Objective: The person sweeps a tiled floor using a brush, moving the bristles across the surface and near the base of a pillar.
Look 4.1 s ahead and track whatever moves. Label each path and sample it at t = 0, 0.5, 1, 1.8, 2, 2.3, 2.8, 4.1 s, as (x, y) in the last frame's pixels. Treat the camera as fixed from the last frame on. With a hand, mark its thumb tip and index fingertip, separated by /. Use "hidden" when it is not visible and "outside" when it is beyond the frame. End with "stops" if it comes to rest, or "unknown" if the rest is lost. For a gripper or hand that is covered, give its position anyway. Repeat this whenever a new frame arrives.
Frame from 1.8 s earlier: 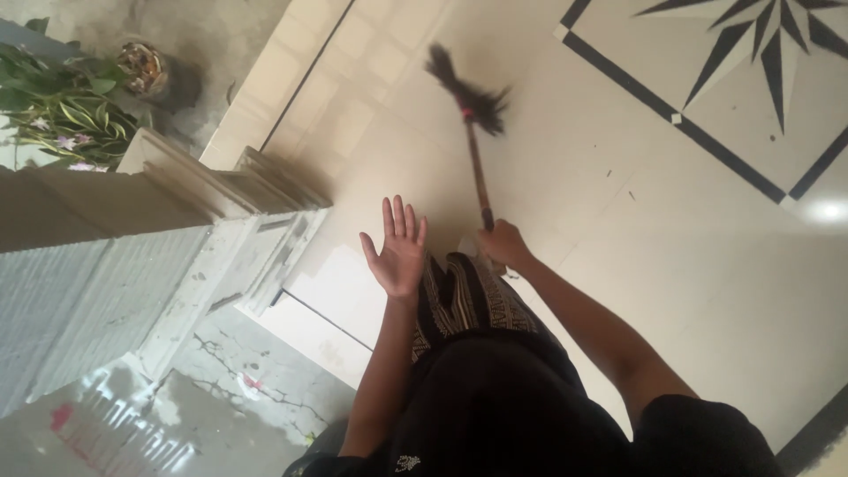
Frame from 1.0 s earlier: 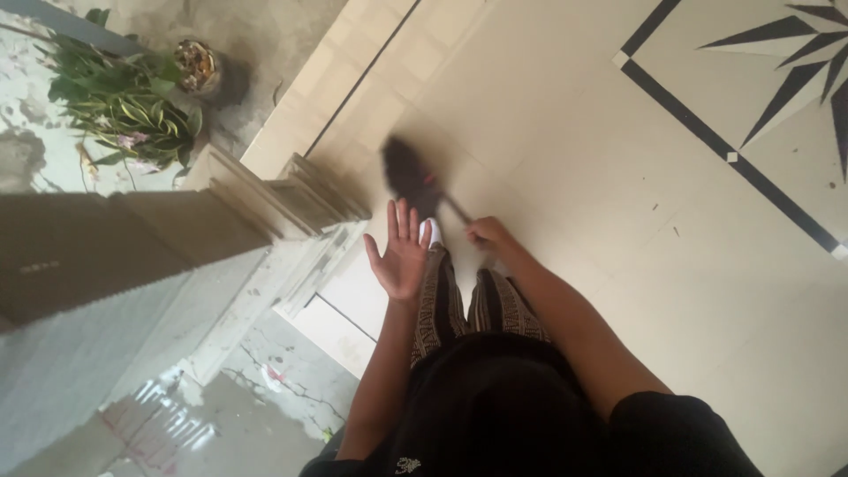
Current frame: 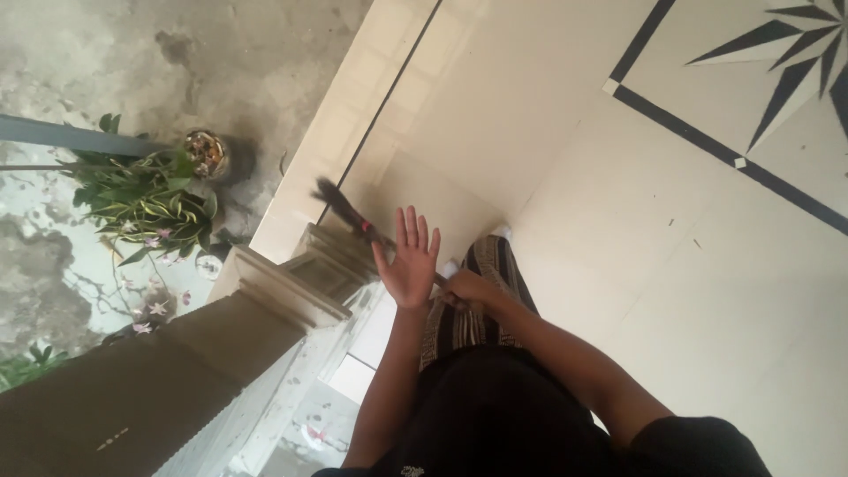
black-bristled broom with wooden handle: (367, 228) (480, 161) (593, 95) (717, 339) (695, 319) (652, 179) (760, 131) (822, 121)
left hand: (372, 241)/(399, 210) (400, 198)/(431, 174) (524, 155)/(560, 151) (674, 135)/(714, 159) (690, 98)/(729, 123) (704, 93)/(739, 119) (776, 119)/(801, 153) outside
right hand: (441, 291)/(447, 295) (502, 222)/(503, 222) (586, 236)/(575, 241) (655, 335)/(646, 336) (654, 296)/(643, 309) (593, 200)/(589, 199) (671, 235)/(666, 240) (740, 206)/(742, 209)

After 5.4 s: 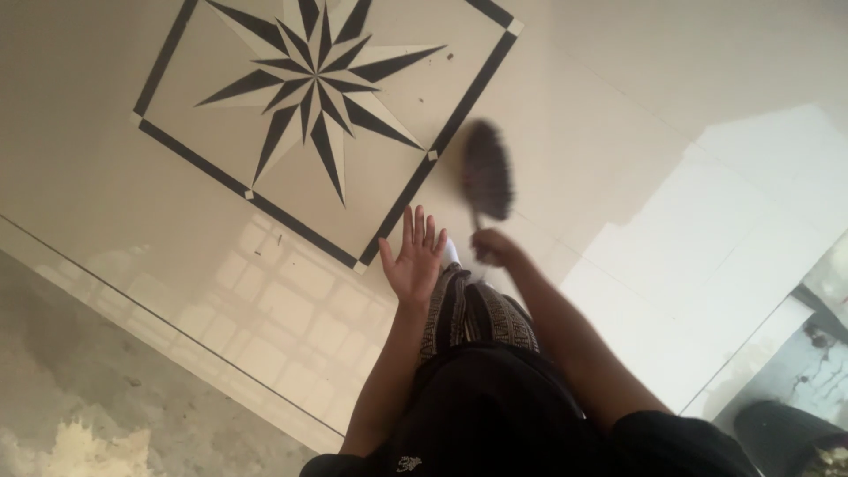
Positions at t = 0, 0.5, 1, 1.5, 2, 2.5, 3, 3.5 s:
black-bristled broom with wooden handle: (477, 187) (357, 197) (514, 111) (612, 52) (385, 90) (337, 54) outside outside
left hand: (379, 239)/(410, 209) (372, 202)/(401, 172) (426, 125)/(464, 102) (415, 82)/(448, 56) (379, 93)/(405, 59) (353, 57)/(381, 20) (354, 3)/outside (293, 23)/outside
right hand: (467, 241)/(470, 242) (447, 248)/(448, 249) (565, 211)/(563, 214) (583, 103)/(583, 107) (418, 155)/(419, 162) (471, 120)/(455, 122) (536, 49)/(534, 58) (400, 71)/(407, 74)

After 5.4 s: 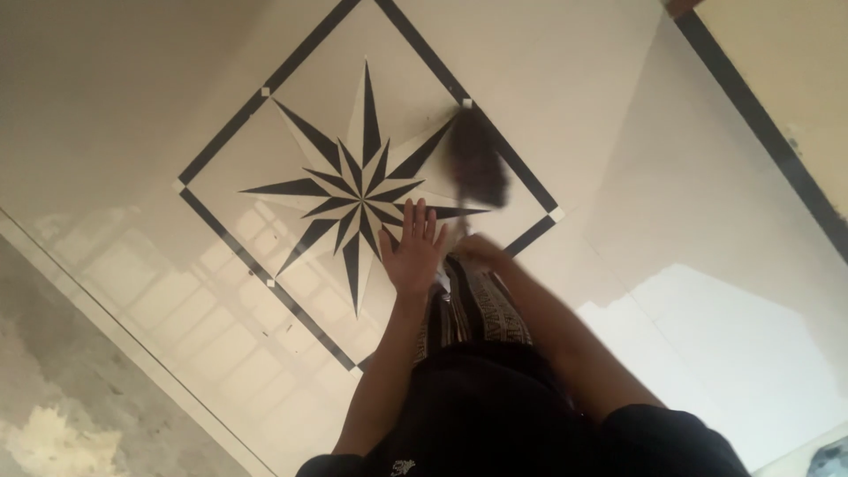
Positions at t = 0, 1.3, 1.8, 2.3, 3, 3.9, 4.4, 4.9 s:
black-bristled broom with wooden handle: (469, 175) (436, 277) (314, 282) (495, 180) (412, 104) (350, 51) (468, 12) (262, 75)
left hand: (378, 230)/(410, 202) (311, 351)/(338, 319) (312, 326)/(339, 295) (361, 224)/(398, 197) (330, 184)/(355, 149) (298, 108)/(326, 72) (260, 86)/(285, 50) (203, 86)/(218, 45)
right hand: (453, 253)/(455, 252) (435, 325)/(441, 334) (421, 355)/(420, 360) (513, 270)/(510, 278) (417, 207)/(413, 206) (448, 160)/(464, 162) (460, 57)/(460, 68) (326, 145)/(328, 148)

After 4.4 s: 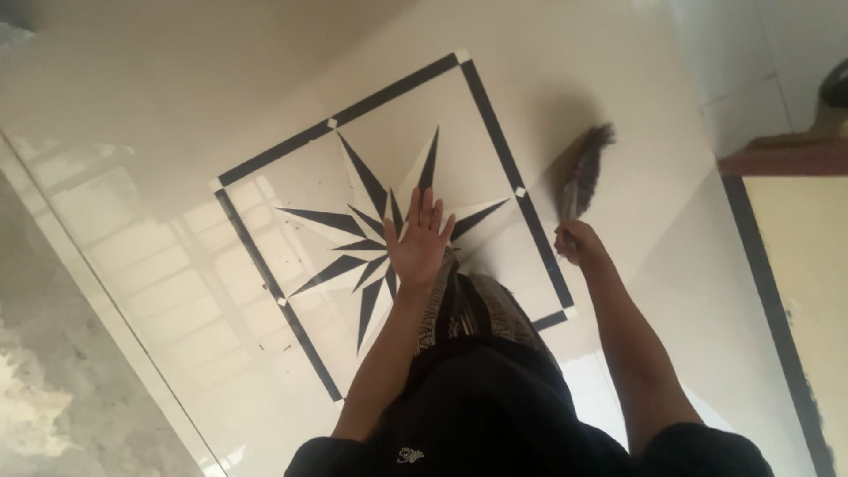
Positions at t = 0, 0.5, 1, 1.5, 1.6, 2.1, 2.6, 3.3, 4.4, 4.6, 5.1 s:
black-bristled broom with wooden handle: (578, 186) (366, 170) (369, 138) (575, 53) (610, 56) (501, 39) (324, 56) outside outside outside outside
left hand: (386, 219)/(416, 191) (332, 206)/(358, 174) (354, 156)/(386, 124) (434, 58)/(478, 33) (431, 43)/(475, 18) (391, 45)/(422, 10) (362, 36)/outside outside outside outside outside
right hand: (557, 218)/(555, 228) (408, 250)/(410, 254) (481, 224)/(491, 226) (598, 165)/(598, 170) (616, 150)/(611, 155) (479, 117)/(484, 117) (438, 101)/(455, 112) outside outside outside outside

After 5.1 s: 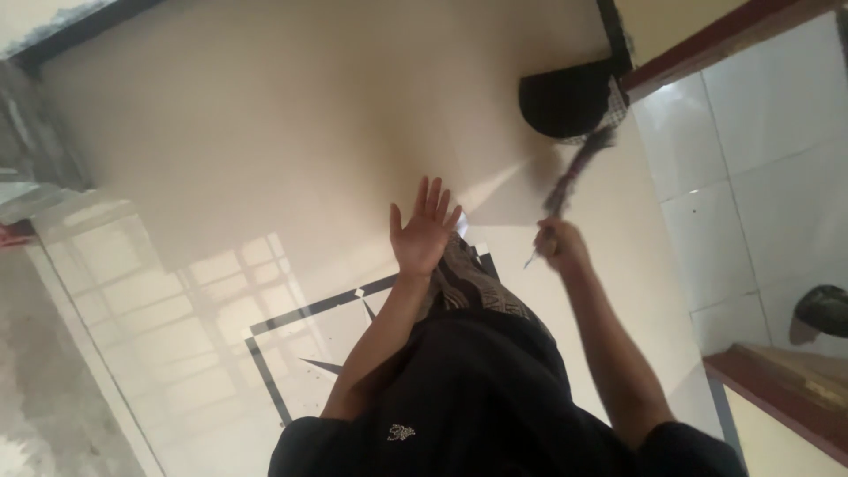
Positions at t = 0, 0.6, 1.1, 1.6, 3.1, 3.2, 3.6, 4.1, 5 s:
black-bristled broom with wooden handle: (567, 183) (380, 173) (315, 151) (518, 78) outside outside outside outside outside
left hand: (392, 204)/(425, 179) (350, 201)/(373, 171) (339, 164)/(362, 133) (349, 96)/(379, 72) outside outside outside outside outside
right hand: (543, 222)/(543, 226) (393, 251)/(381, 240) (415, 207)/(419, 217) (491, 147)/(487, 161) (502, 45)/(497, 51) (538, 28)/(537, 31) outside outside outside

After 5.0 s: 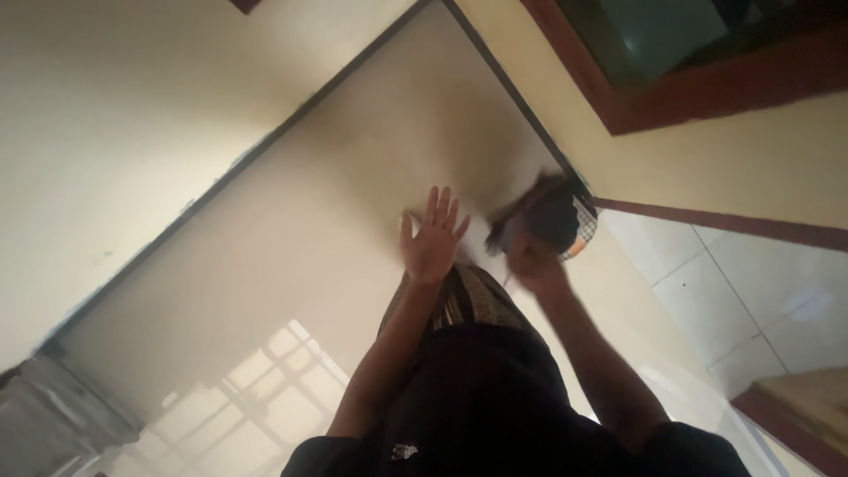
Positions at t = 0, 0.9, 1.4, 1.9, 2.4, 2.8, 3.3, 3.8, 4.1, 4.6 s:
black-bristled broom with wooden handle: (523, 216) (309, 182) (441, 100) (483, 73) (385, 35) (261, 156) (327, 91) (296, 135) (215, 260) (270, 189)
left hand: (404, 213)/(437, 189) (337, 179)/(365, 152) (382, 144)/(418, 118) (366, 77)/(397, 46) (303, 146)/(311, 98) (292, 195)/(284, 147) (293, 208)/(284, 160) (286, 242)/(276, 197) (270, 281)/(248, 242) (281, 350)/(258, 317)
right hand: (526, 232)/(517, 233) (411, 213)/(399, 204) (474, 212)/(479, 215) (490, 65)/(491, 70) (417, 90)/(419, 88) (355, 127)/(368, 129) (388, 53)/(389, 59) (332, 133)/(339, 130) (298, 212)/(305, 214) (372, 188)/(384, 183)

